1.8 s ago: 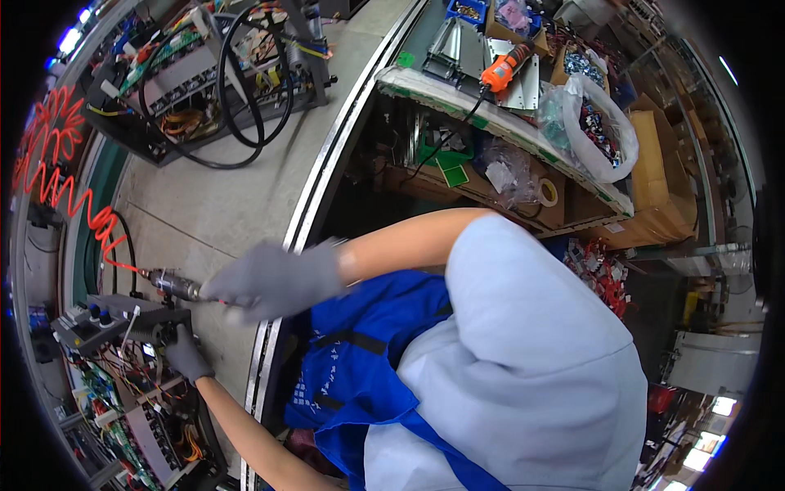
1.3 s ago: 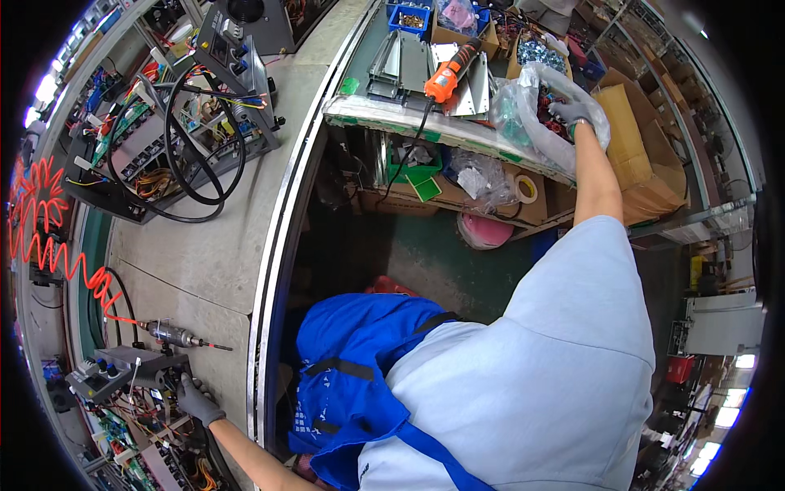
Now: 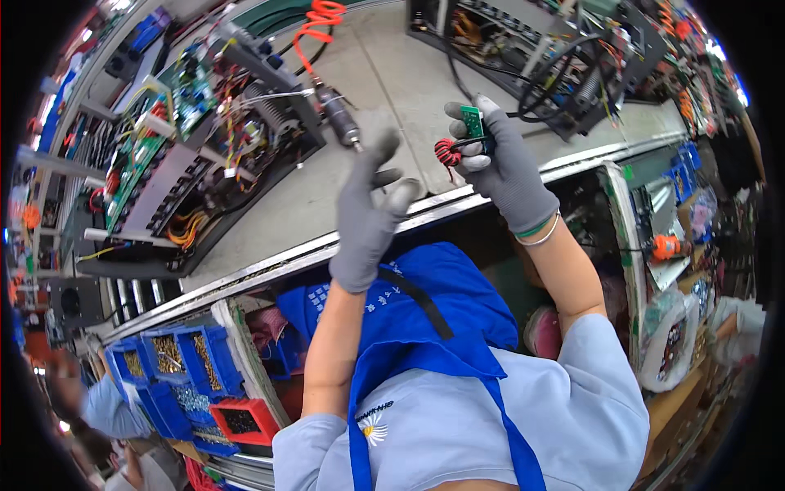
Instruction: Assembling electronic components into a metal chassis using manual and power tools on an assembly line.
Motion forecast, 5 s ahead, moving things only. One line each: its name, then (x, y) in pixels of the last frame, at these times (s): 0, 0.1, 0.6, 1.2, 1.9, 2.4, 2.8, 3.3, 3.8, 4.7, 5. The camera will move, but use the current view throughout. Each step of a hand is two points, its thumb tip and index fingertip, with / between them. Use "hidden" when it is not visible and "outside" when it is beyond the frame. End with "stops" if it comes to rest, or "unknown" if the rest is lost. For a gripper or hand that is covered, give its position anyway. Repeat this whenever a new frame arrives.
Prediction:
small green circuit board with red and black wires: (472, 129) (415, 141) (322, 205) (304, 216) (279, 176) (287, 169) (289, 167) (290, 167) (305, 140) (285, 184) (304, 173)
left hand: (409, 182)/(387, 136) (404, 169)/(385, 127) (326, 213)/(325, 182) (311, 219)/(304, 204) (288, 181)/(269, 164) (296, 178)/(277, 161) (297, 175)/(279, 157) (296, 177)/(281, 158) (316, 182)/(271, 167) (283, 220)/(290, 212) (294, 214)/(286, 204)
right hand: (484, 98)/(451, 112) (435, 108)/(403, 118) (336, 202)/(322, 168) (297, 171)/(309, 185) (296, 154)/(294, 161) (291, 155)/(303, 167) (294, 153)/(304, 165) (290, 158)/(300, 167) (315, 130)/(292, 150) (299, 211)/(293, 210) (310, 202)/(312, 204)

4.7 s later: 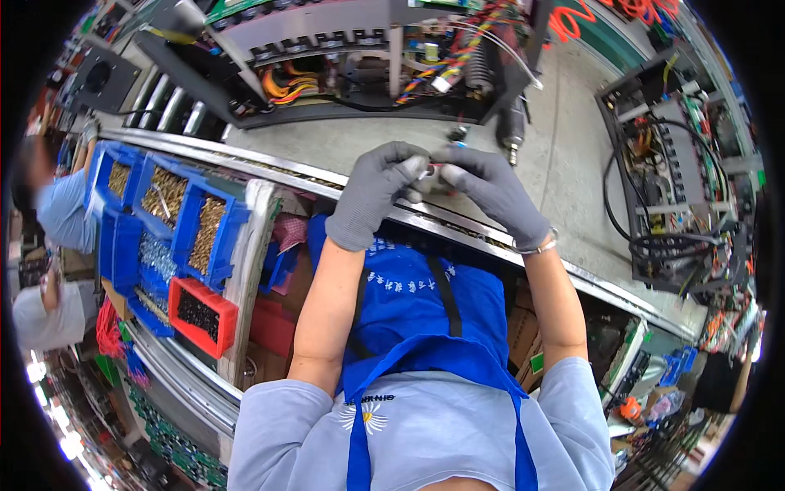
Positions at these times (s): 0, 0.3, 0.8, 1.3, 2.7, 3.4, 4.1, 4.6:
small green circuit board with red and black wires: (457, 135) (478, 141) (484, 140) (489, 139) (494, 150) stops
left hand: (428, 163)/(435, 160) (436, 165)/(433, 148) (542, 139)/(533, 126) (442, 93)/(445, 88) (448, 102)/(445, 100) (440, 104)/(441, 100) (445, 103)/(447, 96) (449, 100)/(449, 94)
right hand: (452, 171)/(439, 161) (459, 169)/(454, 169) (413, 124)/(410, 116) (457, 93)/(452, 94) (477, 97)/(474, 90) (470, 88)/(470, 85) stops

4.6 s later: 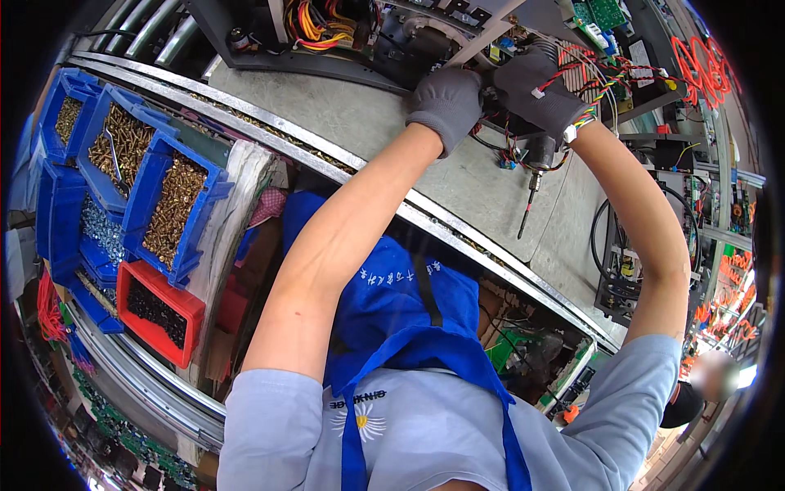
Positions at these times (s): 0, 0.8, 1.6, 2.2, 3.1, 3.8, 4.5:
small green circuit board with red and black wires: (509, 158) (506, 158) (509, 159) (508, 160) (506, 157) (521, 162) (500, 141)
left hand: (476, 92)/(476, 86) (473, 94)/(473, 89) (480, 95)/(474, 89) (479, 92)/(471, 87) (474, 100)/(468, 96) (515, 121)/(497, 103) (480, 142)/(475, 130)
right hand: (503, 88)/(507, 82) (507, 85)/(507, 82) (503, 89)/(504, 84) (501, 87)/(499, 81) (485, 87)/(486, 82) (544, 208)/(547, 193) (517, 134)/(506, 123)

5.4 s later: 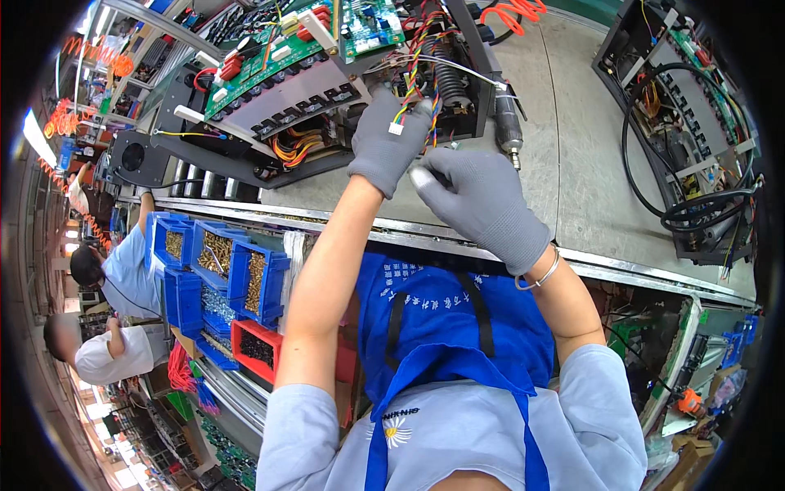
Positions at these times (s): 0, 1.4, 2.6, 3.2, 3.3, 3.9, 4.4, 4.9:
yellow-green ground wire: hidden hidden (376, 102) (377, 123) (382, 117) (416, 122) (402, 138) (415, 125)
left hand: (424, 108)/(384, 98) (424, 171)/(408, 150) (380, 124)/(376, 107) (367, 143)/(373, 122) (366, 141)/(385, 126) (426, 201)/(410, 200) (267, 293)/(268, 282) (262, 292)/(263, 281)
right hand: (421, 178)/(433, 183) (402, 49)/(400, 49) (391, 127)/(390, 123) (385, 171)/(372, 160) (393, 194)/(378, 185) (435, 151)/(425, 153) (414, 182)/(411, 178) (425, 168)/(420, 162)

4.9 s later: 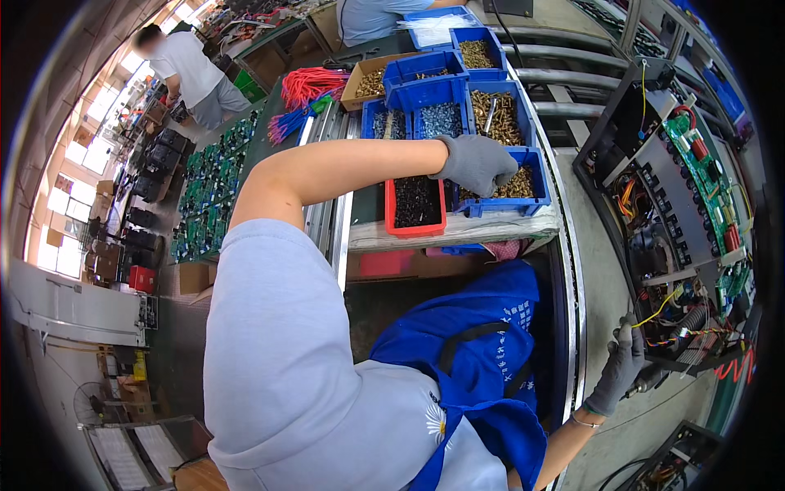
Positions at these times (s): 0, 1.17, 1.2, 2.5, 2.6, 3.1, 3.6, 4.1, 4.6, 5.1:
small green circuit board with red and black wires: (660, 361) (660, 361) (660, 361) (660, 361) (660, 361) (658, 356) (656, 352) stops
yellow-green ground wire: (656, 311) (667, 327) (667, 328) (653, 316) (653, 313) (659, 333) (669, 306) (682, 293) (661, 300) (654, 304)
left hand: (488, 188)/(497, 184) (623, 327)/(623, 323) (623, 330)/(624, 324) (615, 329)/(625, 320) (616, 332)/(626, 325) (636, 369)/(639, 371) (651, 325)/(651, 325) (665, 305)/(664, 300) (634, 314)/(637, 312) (631, 329)/(634, 327)
right hand: (627, 327)/(627, 317) (644, 336)/(638, 330) (643, 336)/(637, 330) (627, 334)/(629, 324) (624, 340)/(626, 329) (636, 342)/(633, 349) (657, 338)/(647, 343) (658, 335)/(651, 323) (658, 333)/(651, 331) (653, 329)/(645, 330)

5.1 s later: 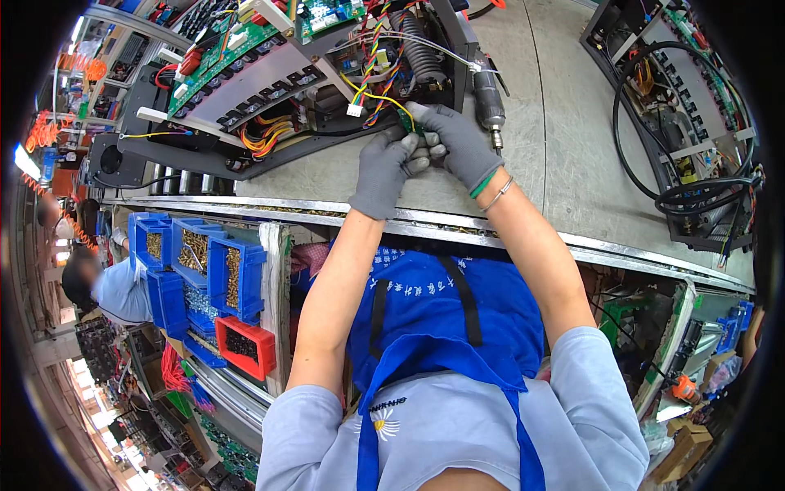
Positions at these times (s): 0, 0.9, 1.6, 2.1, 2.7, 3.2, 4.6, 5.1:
pneumatic screwdriver with orange coiled hose: (488, 101) (488, 101) (480, 103) (537, 101) (559, 140) (477, 220) (469, 214) (468, 215)
small green circuit board with red and black wires: (411, 120) (412, 109) (406, 100) stops
yellow-green ground wire: (388, 99) (393, 89) (386, 86) (395, 77) (393, 79) stops
left hand: (410, 137)/(414, 127) (421, 123)/(407, 94) (412, 110)/(405, 97) (422, 104)/(414, 94) (416, 100)/(412, 100) (408, 103)/(411, 101) (405, 101)/(409, 98) (404, 102)/(406, 94)
right hand: (413, 105)/(415, 115) (424, 94)/(422, 111) (461, 91)/(462, 85) (513, 97)/(518, 87) (518, 129)/(546, 84) (512, 268)/(468, 177) (453, 223)/(455, 189) (453, 224)/(453, 190)

